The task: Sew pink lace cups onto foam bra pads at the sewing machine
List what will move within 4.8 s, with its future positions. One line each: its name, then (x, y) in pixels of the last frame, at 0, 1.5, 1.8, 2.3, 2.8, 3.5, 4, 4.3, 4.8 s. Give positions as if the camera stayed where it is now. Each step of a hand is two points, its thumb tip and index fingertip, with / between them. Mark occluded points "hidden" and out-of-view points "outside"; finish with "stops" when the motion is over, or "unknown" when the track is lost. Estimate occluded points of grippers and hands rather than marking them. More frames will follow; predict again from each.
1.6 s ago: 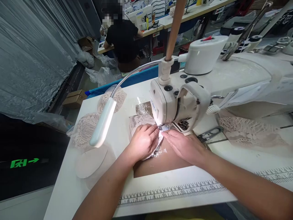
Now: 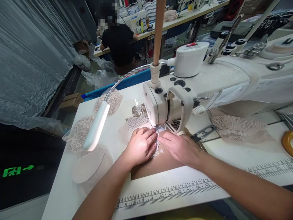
pink lace cup on foam pad: (140, 131) (137, 132) (134, 129) (128, 128) (123, 128) stops
pink lace cup on foam pad: (92, 167) (92, 167) (92, 167) (92, 167) (93, 171) (159, 168) (160, 163) (158, 164) (154, 158)
left hand: (157, 144)/(159, 135) (156, 142)/(158, 133) (152, 136)/(153, 127) (141, 128)/(139, 120) (89, 156)/(82, 157) (152, 152)/(153, 139) (158, 148)/(159, 143) (160, 149)/(160, 139) (158, 147)/(157, 134)
right hand: (168, 141)/(161, 141) (168, 139)/(158, 136) (169, 138)/(158, 136) (166, 139)/(158, 135) (166, 140)/(158, 138) (168, 152)/(168, 156) (166, 149)/(167, 152) (166, 143)/(160, 139) (163, 140)/(160, 137)

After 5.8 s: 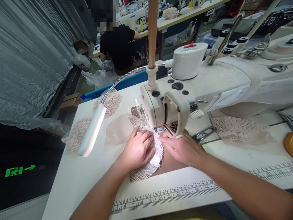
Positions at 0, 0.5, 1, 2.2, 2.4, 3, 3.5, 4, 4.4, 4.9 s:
pink lace cup on foam pad: (148, 155) (144, 152) (144, 151) (141, 142) (141, 141) (141, 138) (140, 136) (139, 135) (139, 134) (137, 131)
left hand: (154, 149)/(156, 139) (154, 147)/(159, 139) (156, 148)/(159, 139) (153, 141)/(155, 134) (153, 146)/(156, 136) (154, 144)/(158, 136) (158, 147)/(155, 136) (157, 148)/(157, 137) (155, 145)/(157, 137) (153, 140)/(156, 136)
right hand: (167, 140)/(160, 142) (167, 136)/(160, 135) (167, 138)/(163, 141) (166, 137)/(159, 137) (166, 139)/(158, 139) (168, 139)/(159, 138) (168, 140)/(161, 140) (168, 150)/(159, 149) (169, 149)/(161, 148) (168, 140)/(158, 136)

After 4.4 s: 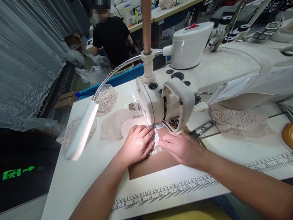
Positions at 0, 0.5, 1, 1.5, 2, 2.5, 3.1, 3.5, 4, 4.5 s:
pink lace cup on foam pad: (137, 131) (135, 128) (131, 126) (143, 141) (144, 142) (144, 141) (143, 140) (142, 138) (136, 133) (130, 128)
left hand: (154, 142)/(156, 133) (151, 137)/(155, 133) (150, 135)/(151, 131) (155, 148)/(148, 143) (154, 149)/(151, 149) (153, 145)/(151, 148) (155, 143)/(156, 136) (149, 143)/(155, 136) (146, 137)/(152, 131) (143, 132)/(147, 125)
right hand: (168, 145)/(160, 145) (167, 136)/(156, 133) (165, 134)/(156, 134) (169, 133)/(162, 132) (169, 142)/(164, 143) (163, 143)/(160, 144) (166, 145)/(167, 149) (165, 141)/(163, 144) (164, 138)/(160, 139) (161, 138)/(157, 133)

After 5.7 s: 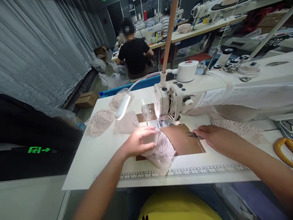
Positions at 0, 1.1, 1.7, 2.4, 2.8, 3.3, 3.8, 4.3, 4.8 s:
pink lace cup on foam pad: (158, 149) (155, 152) (154, 153) (155, 159) (156, 159) (157, 158) (157, 159) stops
black thread snips: (195, 135) (194, 136) (164, 136) (161, 137) (160, 136) stops
left hand: (157, 147)/(159, 134) (157, 137)/(158, 137) (156, 138)/(159, 137) (158, 142)/(155, 145) (159, 142)/(159, 143) (156, 140)/(157, 141) (156, 140)/(154, 144) (158, 140)/(153, 144) (159, 142)/(151, 144)
right hand: (208, 134)/(194, 132) (193, 137)/(189, 138) (163, 138)/(156, 133) (158, 140)/(156, 139) (157, 139)/(154, 134) (161, 138)/(157, 136) (158, 138)/(156, 139) (157, 137)/(156, 138) (156, 136)/(157, 138)

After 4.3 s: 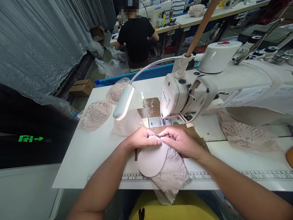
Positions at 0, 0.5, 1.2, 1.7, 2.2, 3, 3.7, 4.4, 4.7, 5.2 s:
pink lace cup on foam pad: (128, 123) (128, 123) (128, 123) (128, 123) (128, 123) (128, 123) (128, 123) (128, 123) (129, 126) (140, 150)
pink lace cup on foam pad: (161, 164) (162, 165) (169, 168) (163, 174) (163, 167) (163, 173) (163, 170) (164, 171) (161, 169) (185, 172)
black thread snips: (164, 137) (163, 138) (170, 137) (168, 137) (169, 136) (168, 141) (166, 143) (166, 138) (159, 158) (186, 142)
left hand: (162, 143)/(155, 145) (163, 144)/(153, 145) (160, 142)/(156, 146) (160, 145)/(161, 146) (156, 146)/(158, 149) (158, 145)/(158, 147) (160, 145)/(163, 146) (162, 148)/(159, 154) (142, 129)/(141, 121) (145, 135)/(146, 134)
right hand: (161, 138)/(159, 139) (160, 137)/(160, 139) (164, 141)/(171, 145) (162, 145)/(170, 148) (164, 139)/(174, 144) (165, 144)/(161, 143) (163, 145)/(158, 144) (164, 138)/(161, 141) (162, 156)/(154, 153) (176, 145)/(172, 142)

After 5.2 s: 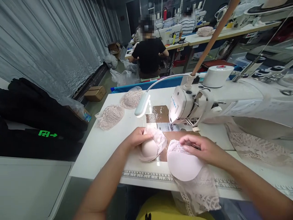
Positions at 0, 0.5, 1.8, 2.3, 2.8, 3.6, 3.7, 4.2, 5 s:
pink lace cup on foam pad: (152, 145) (150, 145) (154, 153) (151, 149) (153, 149) (154, 147) (154, 147) (154, 148) (155, 149)
black thread snips: (192, 145) (167, 139) (167, 139) (167, 134) (166, 133) (167, 137) (167, 137) (162, 137) (168, 138)
left hand: (155, 136)/(156, 136) (158, 143)/(157, 125) (163, 142)/(164, 143) (152, 139)/(150, 140) (160, 139)/(159, 140) (160, 136)/(158, 140) (160, 136)/(158, 140) (161, 136)/(156, 141) (161, 138)/(162, 141)
right hand: (183, 148)/(180, 145) (161, 140)/(169, 145) (163, 140)/(161, 137) (161, 136)/(162, 140) (164, 135)/(161, 133) (166, 137)/(162, 134) (166, 137)/(162, 134) (168, 140)/(161, 139) (166, 138)/(163, 137)

